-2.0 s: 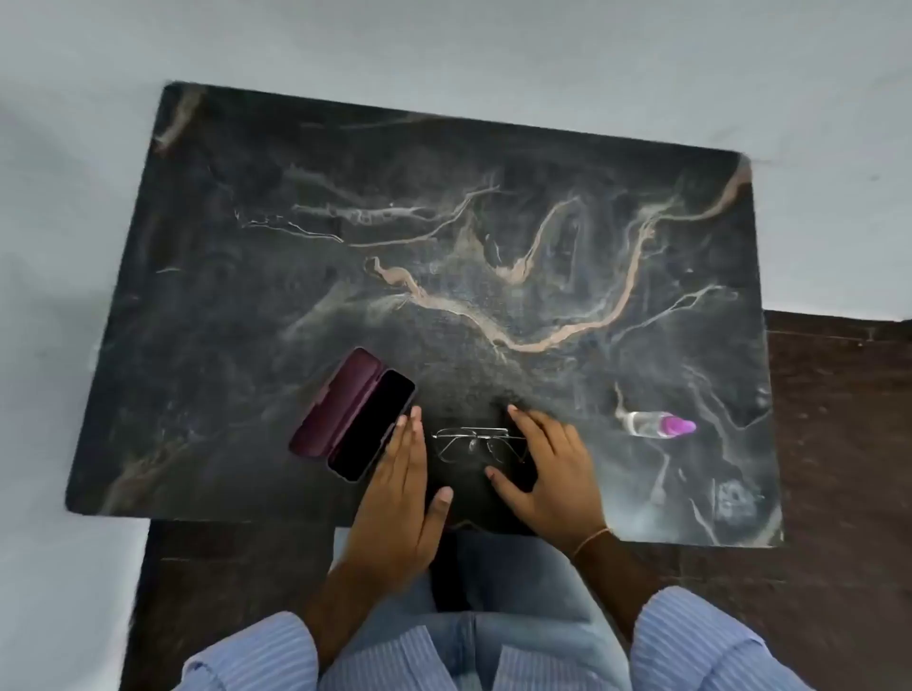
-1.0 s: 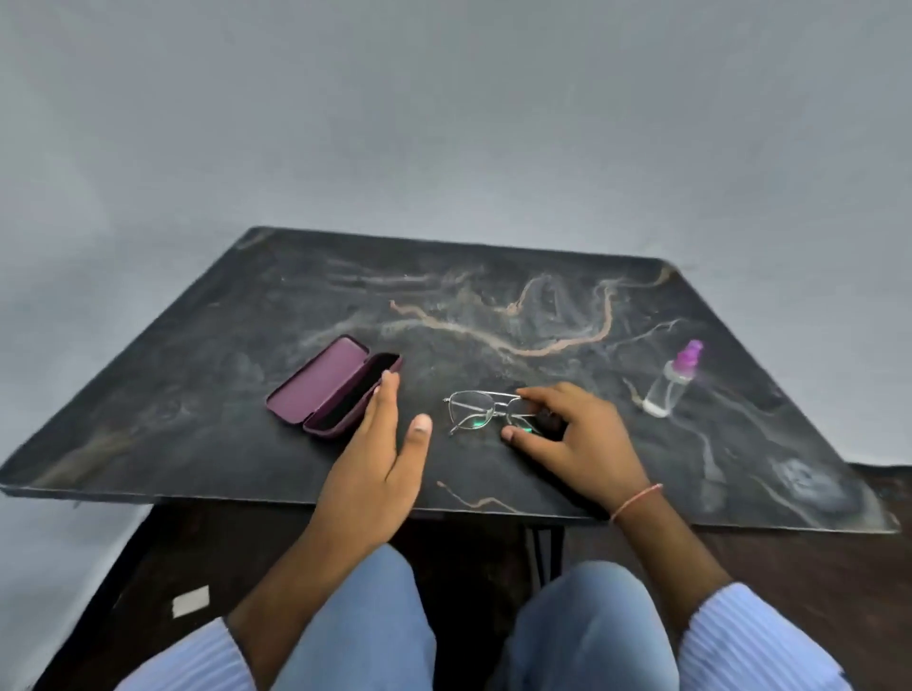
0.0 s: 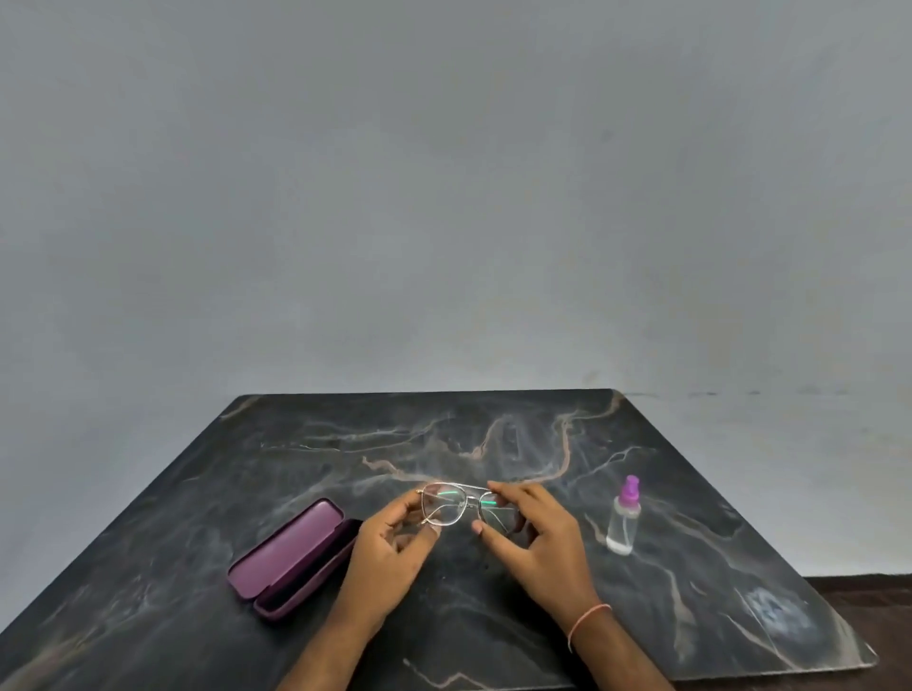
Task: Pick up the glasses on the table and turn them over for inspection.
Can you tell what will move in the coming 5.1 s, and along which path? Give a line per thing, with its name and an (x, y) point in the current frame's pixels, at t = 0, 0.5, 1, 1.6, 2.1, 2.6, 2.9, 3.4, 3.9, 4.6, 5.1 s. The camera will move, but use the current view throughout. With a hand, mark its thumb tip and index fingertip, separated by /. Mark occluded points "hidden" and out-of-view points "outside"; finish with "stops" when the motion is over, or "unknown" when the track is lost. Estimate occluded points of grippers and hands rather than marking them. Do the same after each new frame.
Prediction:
metal-framed glasses: (472, 504) (457, 513) (461, 502) (457, 501) (446, 495) (436, 494) (441, 493) (459, 485) (472, 492) (470, 494) (468, 498)
left hand: (439, 522)/(445, 483) (427, 506)/(436, 498) (430, 493)/(439, 485) (427, 494)/(442, 492) (414, 491)/(423, 481) (407, 489)/(415, 475) (406, 491)/(411, 474) (409, 495)/(408, 459) (392, 505)/(411, 462) (407, 498)/(428, 476) (411, 500)/(427, 492)
right hand: (476, 524)/(486, 481) (463, 541)/(476, 479) (467, 514)/(465, 496) (474, 500)/(469, 489) (494, 499)/(488, 470) (490, 499)/(486, 461) (494, 500)/(490, 461) (517, 485)/(514, 453) (517, 497)/(512, 461) (521, 501)/(507, 463) (515, 497)/(503, 465)

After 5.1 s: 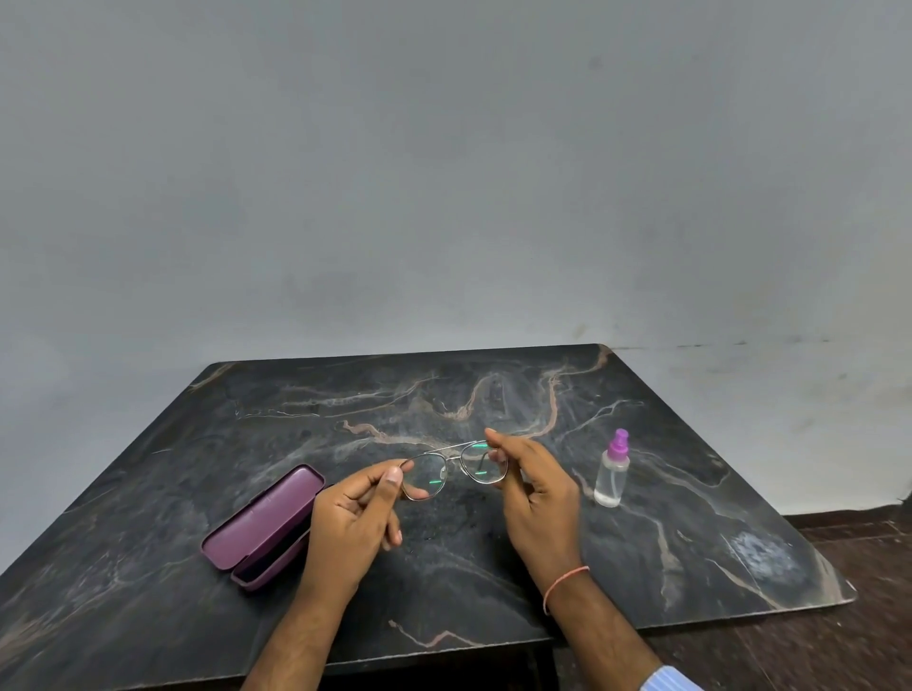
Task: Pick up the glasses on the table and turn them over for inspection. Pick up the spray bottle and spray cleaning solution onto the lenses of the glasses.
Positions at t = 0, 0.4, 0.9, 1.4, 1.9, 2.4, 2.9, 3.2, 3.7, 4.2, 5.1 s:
clear spray bottle with purple top: (613, 470) (613, 470) (613, 470) (574, 477) (499, 475) (490, 480) (508, 472) (473, 478) (432, 486) (426, 501) (506, 473)
right hand: (504, 460)/(490, 428) (519, 468)/(502, 424) (594, 481)/(647, 429) (553, 483)/(575, 424) (486, 489)/(486, 431) (476, 483)/(473, 442) (506, 476)/(507, 427) (456, 495)/(472, 431) (426, 509)/(431, 442) (417, 516)/(413, 456) (498, 480)/(494, 434)

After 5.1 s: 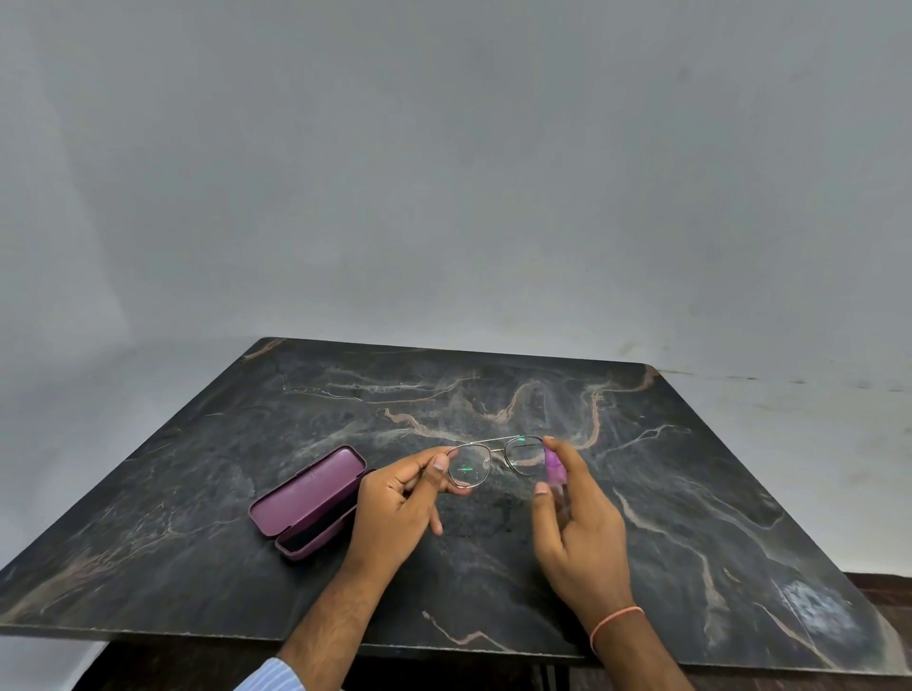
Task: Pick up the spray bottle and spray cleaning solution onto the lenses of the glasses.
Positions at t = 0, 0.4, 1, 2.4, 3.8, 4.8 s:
metal-framed glasses: (497, 456) (496, 457) (483, 430) (468, 480) (474, 437) (472, 445)
clear spray bottle with purple top: (557, 483) (571, 482) (606, 506) (613, 532) (613, 532) (593, 512)
left hand: (440, 462)/(452, 445) (438, 463)/(449, 447) (418, 449)/(436, 439) (412, 447)/(446, 427) (422, 442)/(426, 424) (420, 440)/(424, 429)
right hand: (542, 489)/(545, 442) (554, 483)/(565, 437) (566, 504)/(614, 451) (476, 417)/(463, 446) (544, 400)/(550, 430) (584, 513)/(616, 458)

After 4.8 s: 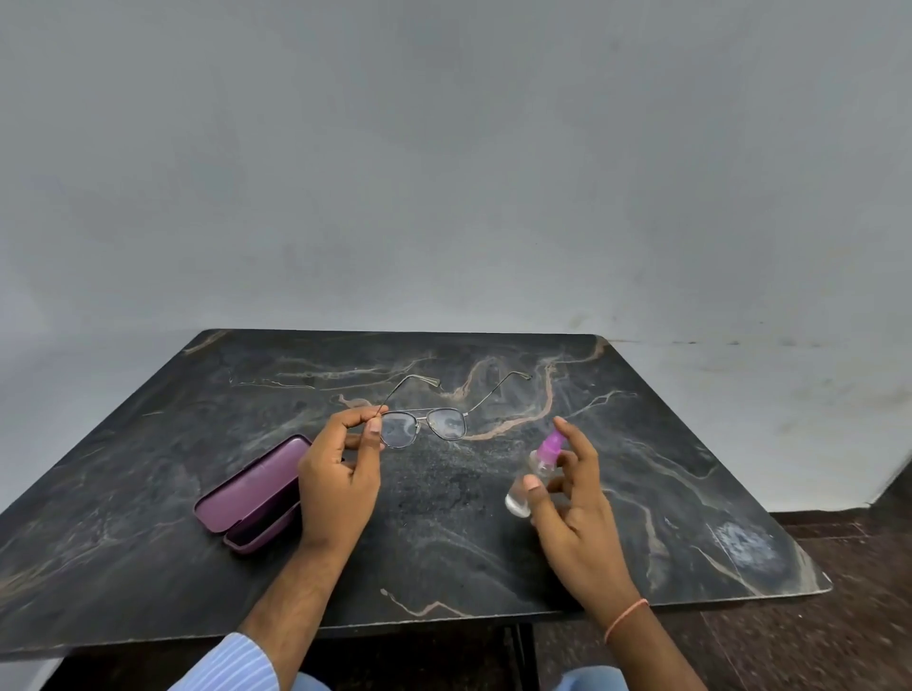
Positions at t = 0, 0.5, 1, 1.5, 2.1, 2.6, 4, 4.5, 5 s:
metal-framed glasses: (423, 422) (425, 423) (430, 427) (430, 428) (433, 427) (424, 427) (425, 455) (433, 469) (434, 470)
clear spray bottle with purple top: (534, 474) (531, 488) (472, 447) (470, 453) (451, 454) (563, 462) (569, 466) stops
left hand: (370, 421)/(374, 410) (373, 418)/(377, 413) (378, 423)/(381, 417) (380, 422)/(385, 416) (385, 426)/(390, 416) (374, 423)/(377, 418) (362, 470)/(375, 460) (376, 491)/(380, 485) (336, 492)/(351, 462)
right hand: (533, 477)/(560, 422) (534, 471)/(506, 428) (466, 456)/(459, 414) (466, 459)/(455, 418) (446, 463)/(435, 415) (548, 463)/(563, 435) (506, 478)/(496, 483) (506, 509)/(502, 512) (515, 496)/(514, 494)

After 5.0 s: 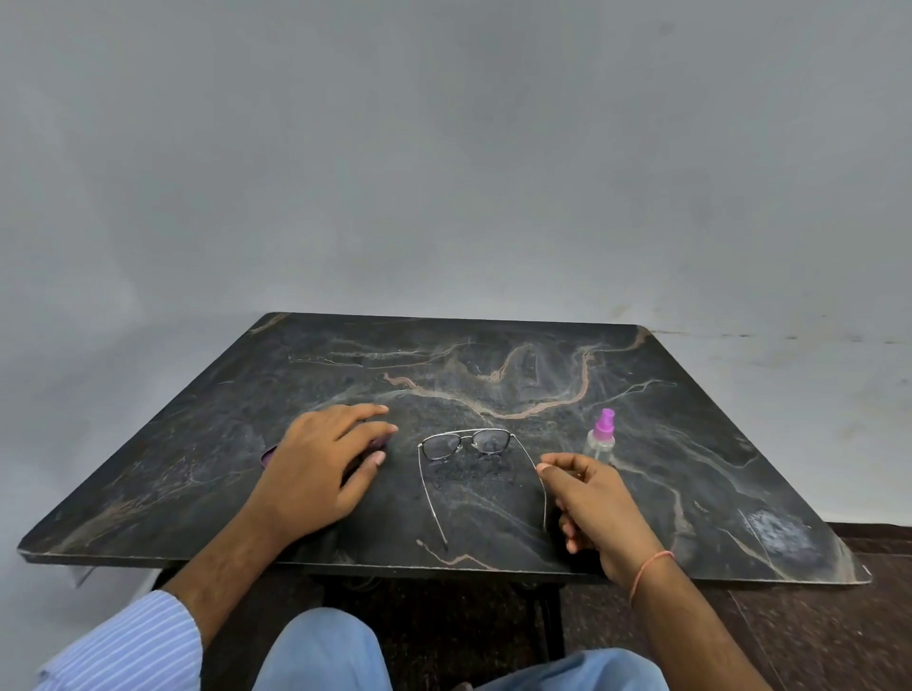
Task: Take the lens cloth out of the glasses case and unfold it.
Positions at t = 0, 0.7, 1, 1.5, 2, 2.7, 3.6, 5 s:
black lens cloth: (318, 461) (318, 461) (316, 470) (308, 473) (354, 437) (450, 484) (477, 495) (545, 483)
left hand: (377, 454)/(390, 428) (331, 482)/(323, 447) (333, 490)/(321, 438) (335, 491)/(318, 432) (325, 475)/(312, 431) (449, 449)/(463, 450) (482, 480)/(460, 456) (419, 453)/(420, 449)
right hand: (541, 469)/(540, 468) (362, 442)/(368, 444) (345, 458)/(371, 449) (341, 460)/(355, 451) (391, 417)/(395, 419) (462, 453)/(463, 449) (481, 478)/(481, 412) (538, 495)/(542, 461)

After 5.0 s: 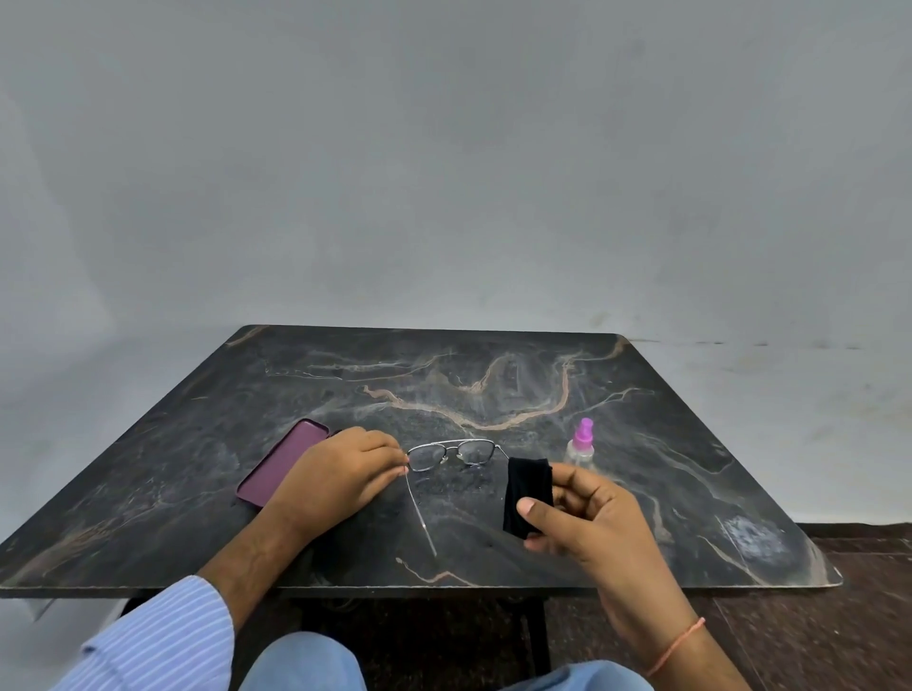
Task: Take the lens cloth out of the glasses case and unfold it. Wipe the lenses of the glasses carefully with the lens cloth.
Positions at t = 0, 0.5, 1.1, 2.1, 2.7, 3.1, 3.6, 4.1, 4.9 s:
metal-framed glasses: (452, 452) (446, 466) (440, 419) (446, 468) (452, 465) (448, 469) (446, 465) stops
black lens cloth: (527, 496) (505, 524) (484, 504) (470, 467) (475, 469) (468, 474) (474, 476) (482, 472) (474, 476)
left hand: (402, 466)/(403, 461) (405, 441)/(398, 443) (394, 383)/(388, 390) (444, 505)/(432, 438) (441, 493)/(428, 439) (436, 494)/(426, 443) (434, 494)/(421, 441) (429, 488)/(415, 437) (431, 487)/(416, 438)
right hand: (522, 507)/(525, 472) (500, 537)/(498, 506) (484, 498)/(477, 498) (486, 448)/(465, 457) (494, 450)/(473, 456) (494, 455)/(468, 458) (493, 459)/(475, 461) (489, 455)/(482, 464) (491, 451)/(471, 460)

